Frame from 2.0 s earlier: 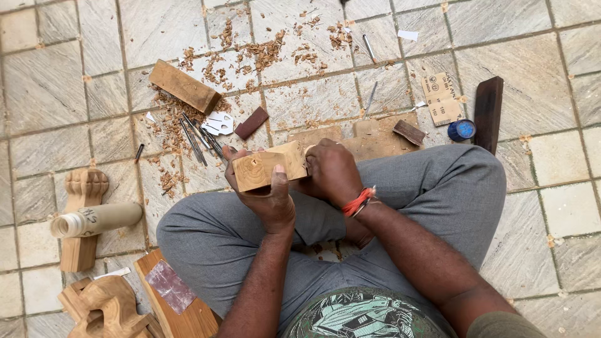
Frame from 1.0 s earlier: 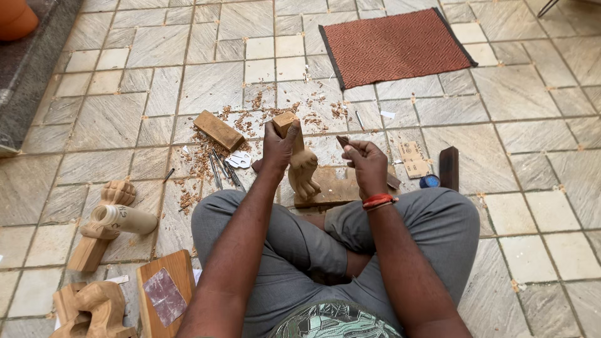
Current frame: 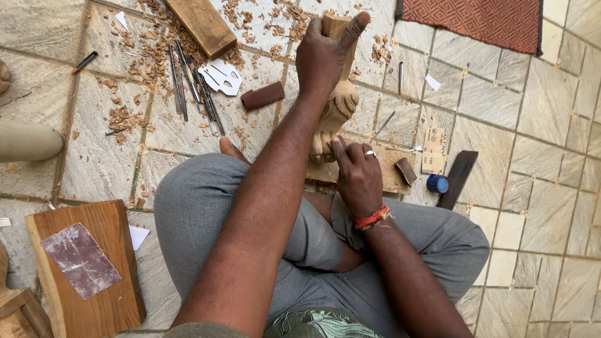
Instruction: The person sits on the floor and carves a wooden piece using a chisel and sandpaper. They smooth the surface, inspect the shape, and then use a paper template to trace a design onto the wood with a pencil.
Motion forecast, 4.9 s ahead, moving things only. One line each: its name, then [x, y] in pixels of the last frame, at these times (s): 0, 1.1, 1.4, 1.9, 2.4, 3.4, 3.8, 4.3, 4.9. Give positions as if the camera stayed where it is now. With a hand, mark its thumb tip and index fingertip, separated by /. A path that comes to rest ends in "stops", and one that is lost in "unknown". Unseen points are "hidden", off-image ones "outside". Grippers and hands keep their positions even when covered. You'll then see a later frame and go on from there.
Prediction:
carved wooden paw-foot leg: [340, 97] [336, 87] [340, 85] [340, 93] [336, 91] [328, 91] [331, 86] [330, 89] [324, 78]
small folded sandpaper piece: [333, 143] [334, 130] [338, 128] [345, 143] [345, 149] [328, 137] [335, 137] [345, 109] [335, 115]
left hand: [355, 28]/[328, 34] [363, 37]/[325, 15] [361, 40]/[329, 22] [365, 37]/[332, 17] [353, 34]/[321, 22] [335, 31]/[303, 23] [340, 27]/[306, 16] [345, 27]/[317, 13] [339, 17]/[309, 11]
right hand: [346, 158]/[336, 140] [352, 151]/[341, 141] [354, 149]/[342, 141] [355, 151]/[341, 142] [347, 156]/[341, 146] [339, 154]/[333, 139] [341, 151]/[336, 133] [353, 121]/[350, 112] [342, 130]/[340, 118]

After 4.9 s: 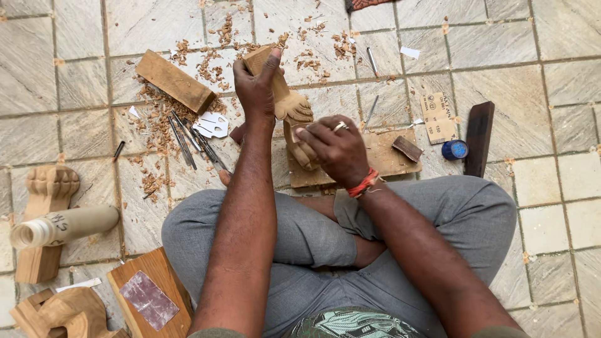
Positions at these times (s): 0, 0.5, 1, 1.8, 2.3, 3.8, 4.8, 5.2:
carved wooden paw-foot leg: [289, 105] [288, 104] [291, 115] [286, 114] [272, 122] [297, 119] [298, 119] [303, 117]
small folded sandpaper piece: [298, 133] [294, 125] [306, 156] [334, 107] [300, 153] [311, 122] [304, 133] [319, 119]
left hand: [276, 56]/[259, 59] [284, 60]/[265, 59] [280, 64]/[260, 61] [229, 50]/[248, 48] [230, 67]/[243, 62] [264, 64]/[278, 62] [273, 62]/[289, 63] [271, 64]/[286, 65]
right hand: [309, 143]/[303, 134] [308, 141]/[303, 128] [306, 160]/[296, 158] [340, 116]/[335, 107] [305, 153]/[300, 151] [314, 137]/[307, 128] [314, 130]/[306, 132] [323, 124]/[314, 129]

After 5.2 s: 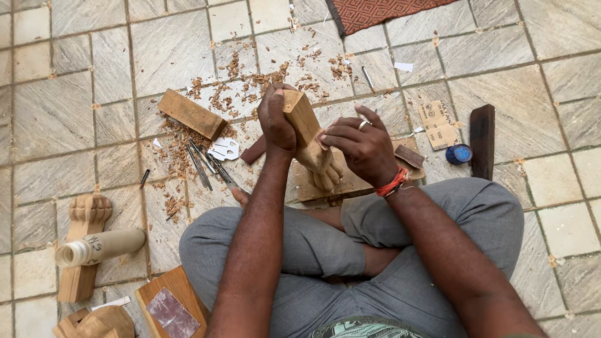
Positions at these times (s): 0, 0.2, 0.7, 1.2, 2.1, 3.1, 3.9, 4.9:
carved wooden paw-foot leg: [309, 141] [306, 145] [304, 143] [306, 140] [311, 143] [307, 148] [310, 175] [311, 179]
small folded sandpaper piece: [322, 141] [318, 151] [313, 150] [308, 162] [321, 143] [324, 138] [321, 176] [317, 175]
left hand: [274, 98]/[289, 98] [272, 96]/[287, 98] [274, 96]/[288, 96] [282, 96]/[297, 97] [278, 96]/[292, 97] [262, 102]/[277, 103] [291, 156]/[292, 148] [293, 159]/[297, 151]
right hand: [326, 145]/[318, 151] [325, 147]/[316, 155] [319, 154]/[313, 152] [319, 150]/[315, 156] [323, 147]/[317, 153] [337, 141]/[325, 143] [315, 171]/[322, 177] [310, 162]/[320, 165]

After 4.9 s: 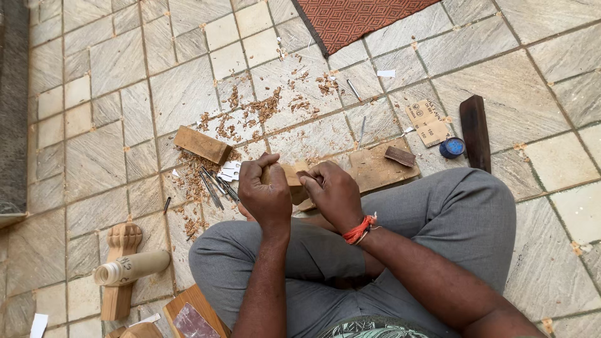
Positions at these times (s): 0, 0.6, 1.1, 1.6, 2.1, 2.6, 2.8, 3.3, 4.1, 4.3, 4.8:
carved wooden paw-foot leg: [295, 180] [289, 181] [283, 176] [280, 164] [277, 158] [276, 154] [278, 156] [276, 156] [278, 155] [279, 163] [277, 161]
small folded sandpaper piece: [306, 177] [303, 157] [303, 169] [306, 167] [305, 168] [312, 172] [307, 160] [306, 166] [306, 152] [313, 171] [317, 153]
left hand: [276, 163]/[279, 155] [260, 164]/[262, 156] [250, 166]/[254, 159] [239, 138]/[246, 133] [231, 123]/[244, 126] [230, 126]/[242, 128] [230, 123]/[242, 127] [225, 123]/[238, 127] [226, 127]/[239, 131] [224, 127]/[239, 131] [224, 132]/[234, 135]
right hand: [297, 164]/[308, 167] [301, 156]/[307, 160] [300, 165]/[302, 169] [306, 168]/[303, 165] [297, 167]/[295, 164] [309, 171]/[309, 172] [307, 165]/[307, 166] [303, 167]/[302, 162] [305, 161]/[306, 162] [302, 161]/[304, 159] [316, 158]/[321, 158]

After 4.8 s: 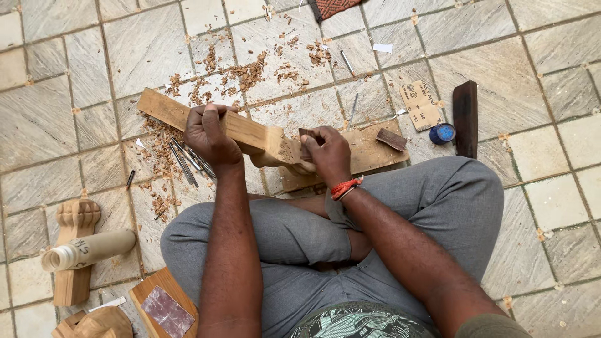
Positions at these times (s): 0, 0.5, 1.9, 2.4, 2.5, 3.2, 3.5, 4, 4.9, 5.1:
carved wooden paw-foot leg: [267, 144] [272, 154] [277, 155] [277, 153] [279, 158] stops
small folded sandpaper piece: [308, 137] [302, 149] [311, 160] [310, 157] [306, 161] [309, 148] hidden hidden [318, 160] [331, 157]
left hand: [208, 107]/[220, 112] [214, 134]/[227, 136] [216, 134]/[229, 136] [218, 134]/[230, 134] [219, 133]/[232, 134] [235, 131]/[243, 136] [245, 129]/[247, 134] [249, 131]/[249, 134] [240, 123]/[242, 131] [239, 123]/[242, 132]
right hand: [307, 143]/[311, 143] [307, 158]/[301, 150] [312, 164]/[306, 157] [314, 163]/[308, 158] [312, 164]/[307, 157] [322, 153]/[317, 142] [321, 162]/[316, 155] [319, 164]/[316, 148] [334, 155]/[324, 152] [336, 151]/[329, 155]

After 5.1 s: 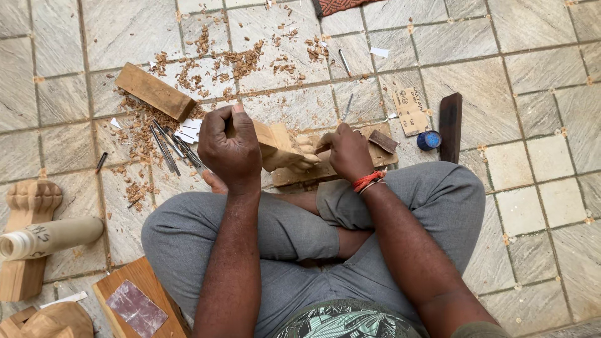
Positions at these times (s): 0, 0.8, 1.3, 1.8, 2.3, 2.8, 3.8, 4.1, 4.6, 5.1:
carved wooden paw-foot leg: [278, 146] [280, 144] [281, 146] [275, 144] [275, 146] [276, 142] [277, 147] [283, 140] [291, 133] [293, 139]
small folded sandpaper piece: [320, 150] [308, 147] [318, 144] [313, 146] [314, 153] [317, 148] [323, 138] [322, 140] [320, 143] [318, 147]
left hand: [238, 105]/[239, 114] [242, 108]/[244, 115] [242, 106]/[243, 114] [240, 105]/[239, 110] [279, 140]/[252, 102] [268, 131]/[244, 112] [270, 121]/[235, 106] [271, 126]/[247, 108] [273, 124]/[254, 115] [271, 128]/[253, 123]
right hand: [326, 144]/[318, 148] [308, 143]/[306, 143] [317, 139]/[315, 140] [316, 144]/[315, 145] [329, 156]/[322, 152] [324, 162]/[317, 145] [335, 155]/[329, 141] [326, 163]/[319, 140] [334, 163]/[323, 143] [330, 155]/[321, 141]

